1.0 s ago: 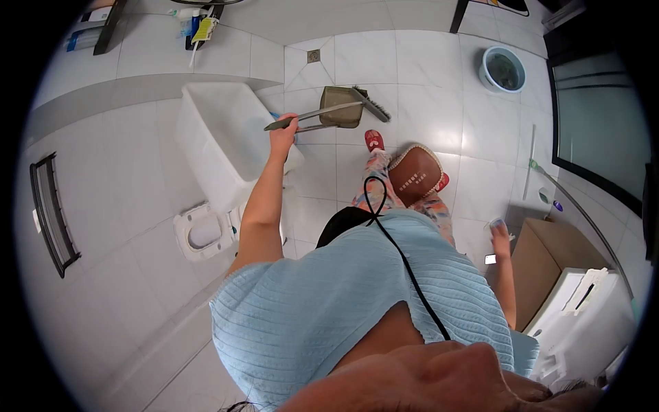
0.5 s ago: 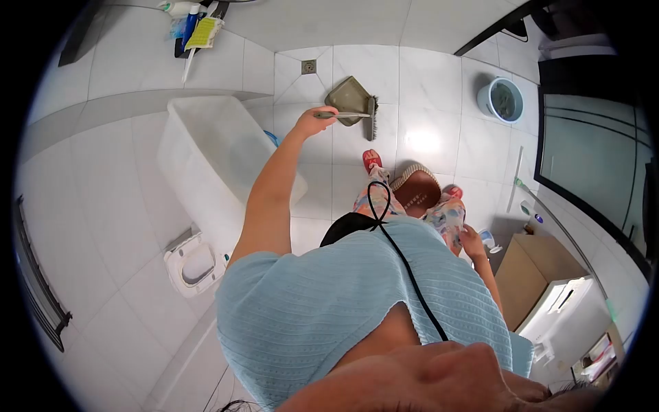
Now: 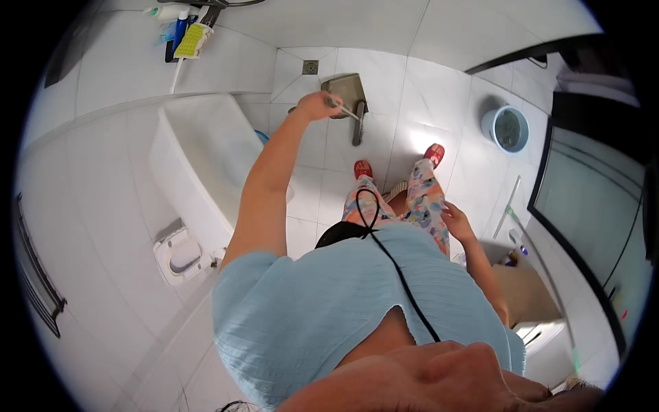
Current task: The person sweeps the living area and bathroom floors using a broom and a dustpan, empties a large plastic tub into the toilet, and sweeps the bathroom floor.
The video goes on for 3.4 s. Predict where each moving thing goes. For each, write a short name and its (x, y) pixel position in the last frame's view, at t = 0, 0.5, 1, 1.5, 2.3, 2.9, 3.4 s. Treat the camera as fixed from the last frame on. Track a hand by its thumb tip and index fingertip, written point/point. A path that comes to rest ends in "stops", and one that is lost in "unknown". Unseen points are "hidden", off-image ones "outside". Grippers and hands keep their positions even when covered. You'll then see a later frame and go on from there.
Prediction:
olive long-handled dustpan: (345, 91) (365, 81) (364, 87) (365, 98) (363, 91) stops
gray broom with dark bristles: (358, 123) (363, 107) (368, 121) (399, 128) (418, 117) (419, 107) (426, 107)
left hand: (338, 111)/(337, 104) (359, 97)/(366, 91) (328, 54)/(333, 45) (312, 73)/(298, 68) (342, 106)/(337, 98) (358, 101)/(357, 95) (365, 102)/(364, 96)
right hand: (444, 215)/(446, 202) (366, 113)/(365, 97) (375, 100)/(377, 100) (423, 110)/(424, 109) (437, 73)/(441, 72) (438, 66)/(442, 61) (505, 138)/(499, 136)

